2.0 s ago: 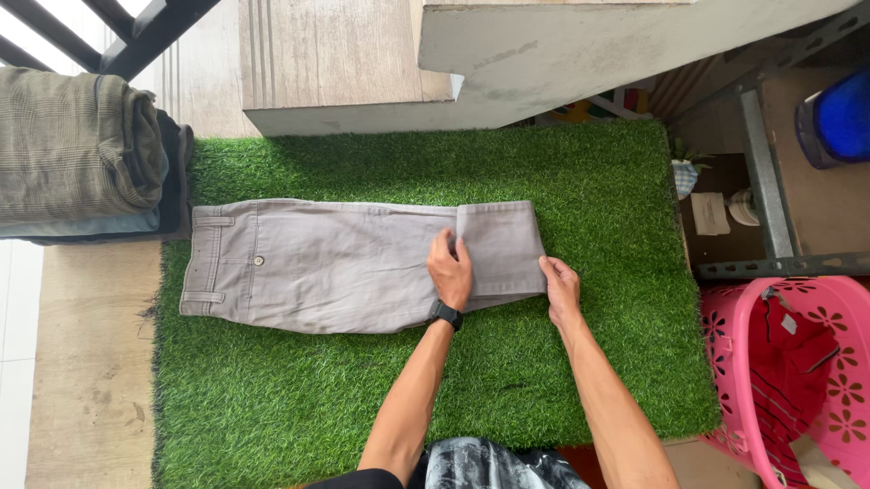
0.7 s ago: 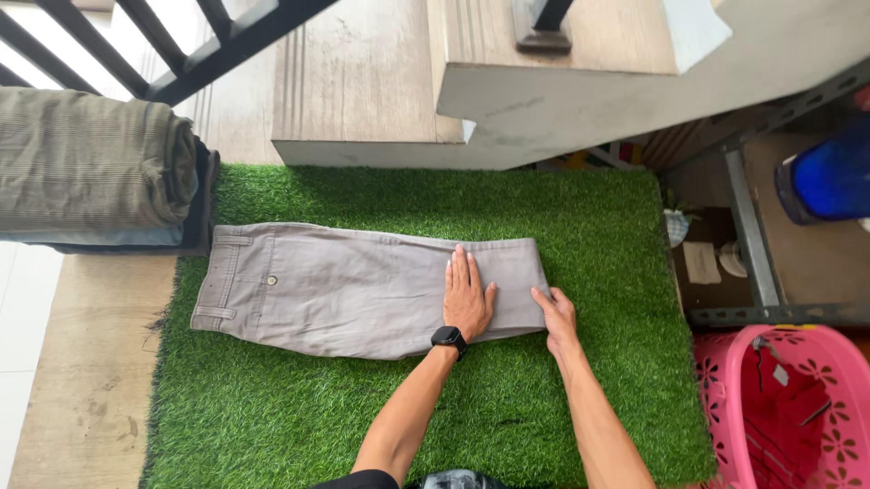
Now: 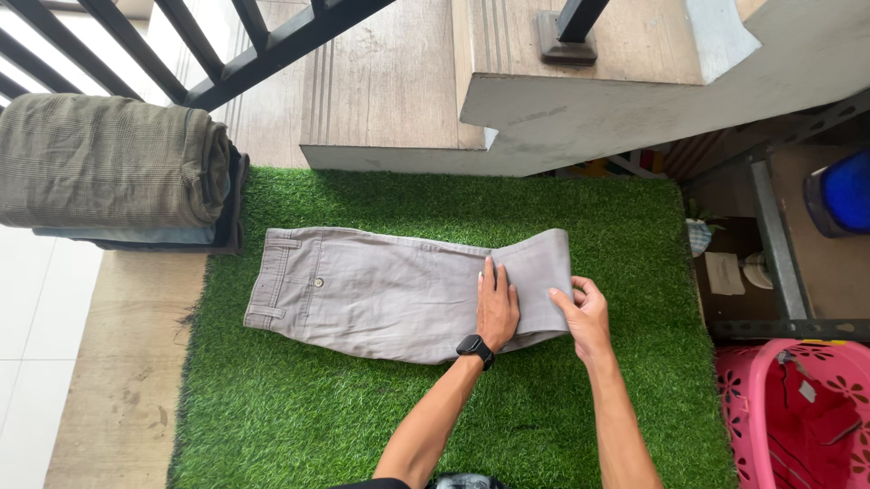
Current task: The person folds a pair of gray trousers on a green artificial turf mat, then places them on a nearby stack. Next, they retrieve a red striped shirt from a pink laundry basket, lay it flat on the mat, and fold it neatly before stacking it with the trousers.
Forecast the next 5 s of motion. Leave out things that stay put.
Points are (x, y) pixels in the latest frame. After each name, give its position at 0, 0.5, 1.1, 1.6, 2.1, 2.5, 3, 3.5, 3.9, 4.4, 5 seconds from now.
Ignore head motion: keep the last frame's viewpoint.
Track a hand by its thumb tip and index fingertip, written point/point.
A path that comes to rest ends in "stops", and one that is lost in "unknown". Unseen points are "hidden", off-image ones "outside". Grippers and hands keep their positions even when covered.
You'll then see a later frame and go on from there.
gray trousers: (405, 295) (395, 292) (389, 287) stops
left hand: (512, 286)/(500, 266) (495, 277)/(501, 270) (457, 269)/(464, 279) (433, 270)/(439, 263) (432, 275)/(432, 264) (431, 273)/(429, 266) (435, 275)/(428, 269) (320, 318)/(278, 324) (335, 326)/(310, 317) (340, 326)/(313, 317) (327, 314)/(312, 310)
right hand: (552, 291)/(561, 278) (509, 289)/(525, 279) (440, 322)/(457, 294) (443, 318)/(450, 299) (447, 294)/(465, 253) (450, 294)/(476, 255) (485, 321)/(505, 308) (488, 326)/(496, 314) (480, 329)/(493, 317) (479, 334)/(490, 319) (487, 324)/(489, 313)

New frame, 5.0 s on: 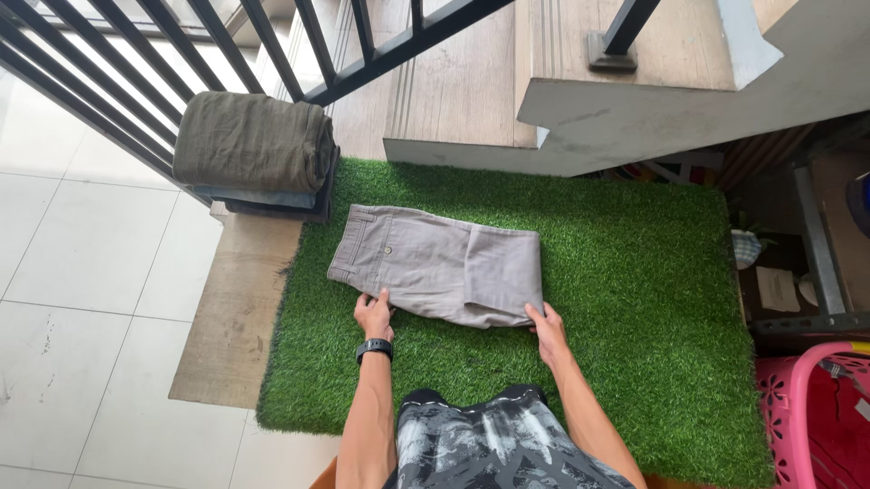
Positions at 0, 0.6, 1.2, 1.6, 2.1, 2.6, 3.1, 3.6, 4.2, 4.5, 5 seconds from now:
gray trousers: (439, 268) (461, 306) (469, 329) (471, 329) (469, 335) (468, 335) (470, 336) (457, 332) (437, 325) stops
left hand: (385, 287)/(372, 285) (407, 337)/(395, 332) (420, 344)/(398, 332) (533, 342)/(515, 308) (535, 345)/(510, 313) (537, 339)/(514, 300) (529, 334)/(513, 301) (517, 321)/(512, 308) (503, 316)/(491, 305) (460, 316)/(457, 309) (438, 323)/(435, 319)
right hand: (526, 304)/(528, 297) (560, 339)/(560, 328) (573, 357)/(572, 351) (579, 358)/(572, 352) (581, 366)/(571, 358) (583, 360)/(577, 352) (577, 363)/(579, 350) (536, 354)/(545, 336) (473, 362)/(486, 344) (433, 377)/(448, 350) (450, 357)/(459, 340)

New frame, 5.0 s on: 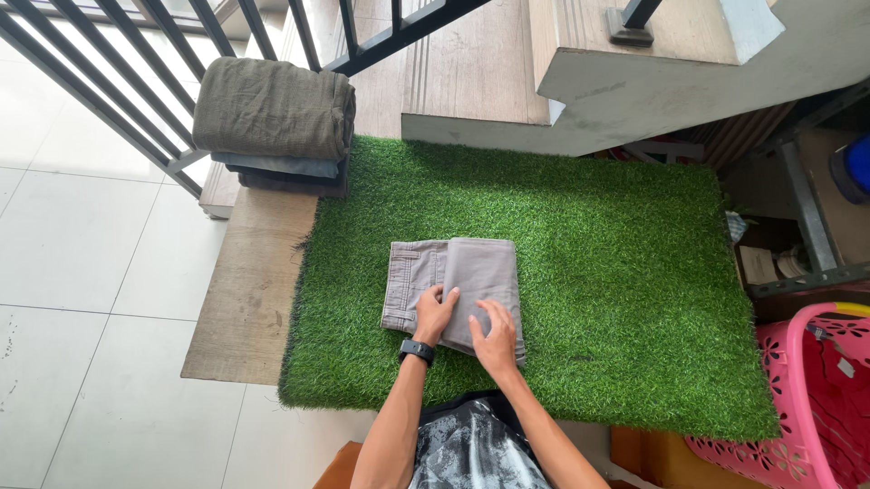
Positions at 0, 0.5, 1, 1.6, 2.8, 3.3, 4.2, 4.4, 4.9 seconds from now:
gray trousers: (455, 291) (453, 288) (456, 291) (464, 290) (422, 279) (404, 282) stops
left hand: (456, 290)/(450, 289) (454, 291)/(448, 289) (458, 289)/(455, 290) (465, 289)/(456, 281) (403, 268)/(392, 262) (390, 285)/(370, 261) (383, 369)/(383, 315) (383, 343)/(387, 324) (380, 329)/(381, 316)
right hand: (472, 318)/(479, 302) (477, 316)/(501, 286) (511, 300)/(520, 290) (515, 296)/(518, 292) (383, 333)/(393, 301) (403, 320)/(438, 284) (409, 333)/(436, 298) (410, 329)/(443, 297) (417, 308)/(429, 293)

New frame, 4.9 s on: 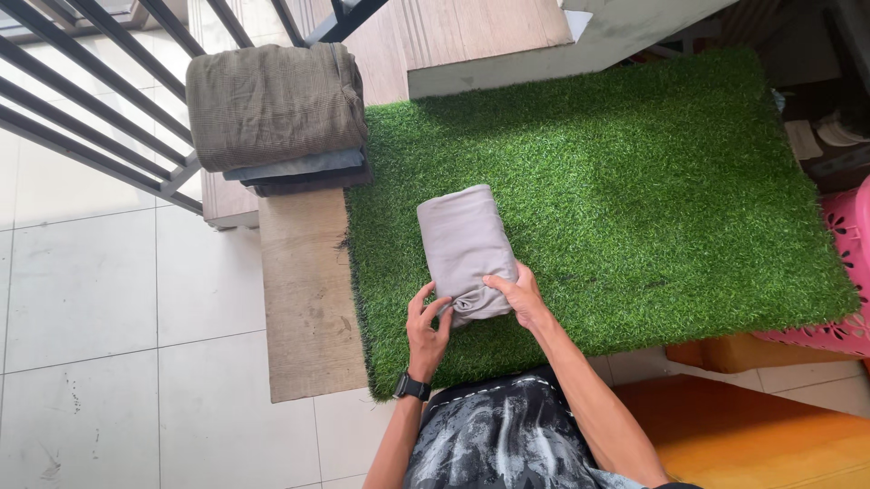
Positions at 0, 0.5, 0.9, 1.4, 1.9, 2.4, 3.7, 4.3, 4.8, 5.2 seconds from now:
gray trousers: (466, 254) (439, 256) (435, 270) (454, 280) (433, 294) (360, 253) (285, 99) stops
left hand: (450, 309)/(447, 296) (382, 280)/(416, 256) (389, 305)/(415, 281) (388, 299)/(410, 276) (353, 293)/(386, 275) (304, 259)/(279, 228) (223, 78)/(213, 75) (271, 61)/(253, 37) (271, 64)/(255, 44) (262, 77)/(248, 50)
right hand: (484, 279)/(487, 259) (483, 288)/(463, 277) (524, 274)/(527, 220) (507, 251)/(530, 204) (462, 270)/(455, 252) (386, 229)/(395, 219) (305, 53)/(344, 41) (283, 76)/(295, 43) (295, 81)/(307, 45) (315, 115)/(326, 69)

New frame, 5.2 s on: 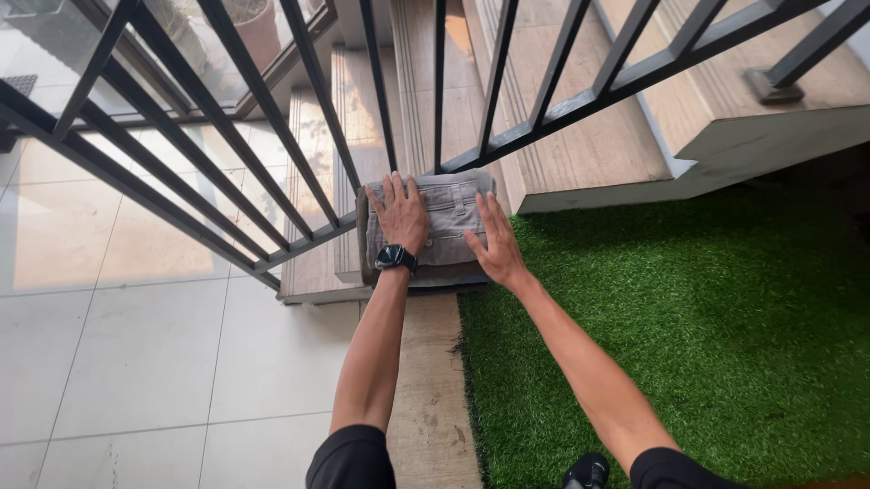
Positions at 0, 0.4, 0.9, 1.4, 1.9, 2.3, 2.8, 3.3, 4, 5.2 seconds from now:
left hand: (420, 196)/(410, 173) (514, 335)/(514, 305) (510, 411)/(519, 384) (515, 411)/(523, 383) (524, 412)/(532, 384) (554, 411)/(541, 384) (615, 437)/(609, 402) (679, 449)/(675, 415) (718, 435)/(693, 407) outside
right hand: (467, 233)/(480, 195) (504, 332)/(520, 300) (521, 387)/(526, 359) (523, 401)/(528, 371) (539, 420)/(538, 389) (591, 438)/(585, 417) (694, 436)/(713, 413) (714, 461)/(723, 422) (802, 463)/(778, 438) outside

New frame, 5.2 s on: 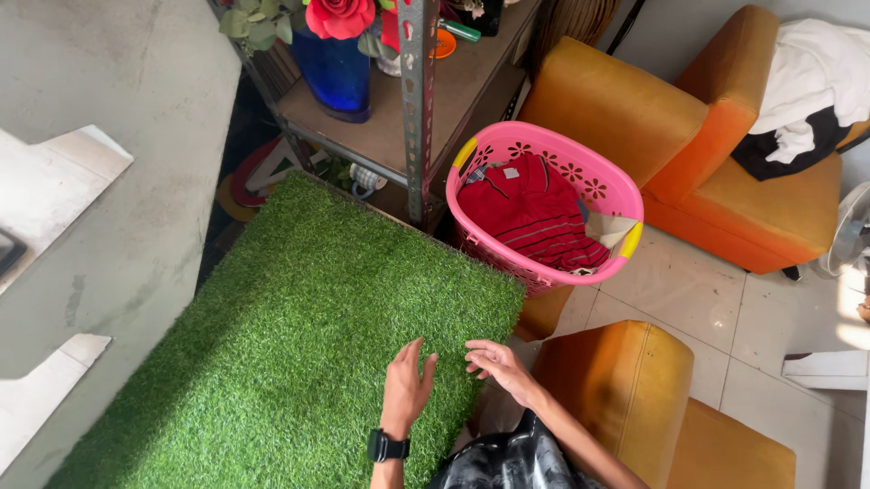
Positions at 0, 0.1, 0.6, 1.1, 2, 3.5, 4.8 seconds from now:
red striped polo shirt: (530, 213) (530, 213) (530, 213) (530, 213) (531, 223) (556, 212) (514, 287)
left hand: (432, 355)/(418, 339) (444, 345)/(432, 328) (474, 329)/(468, 313) (506, 238)/(498, 226) (489, 196)/(477, 179) (536, 201)/(530, 189) (444, 350)/(430, 341)
right hand: (474, 356)/(467, 344) (478, 345)/(472, 333) (532, 287)/(529, 279) (540, 234)/(539, 225) (538, 222)/(545, 208) (555, 194)/(552, 165) (473, 255)/(455, 241)

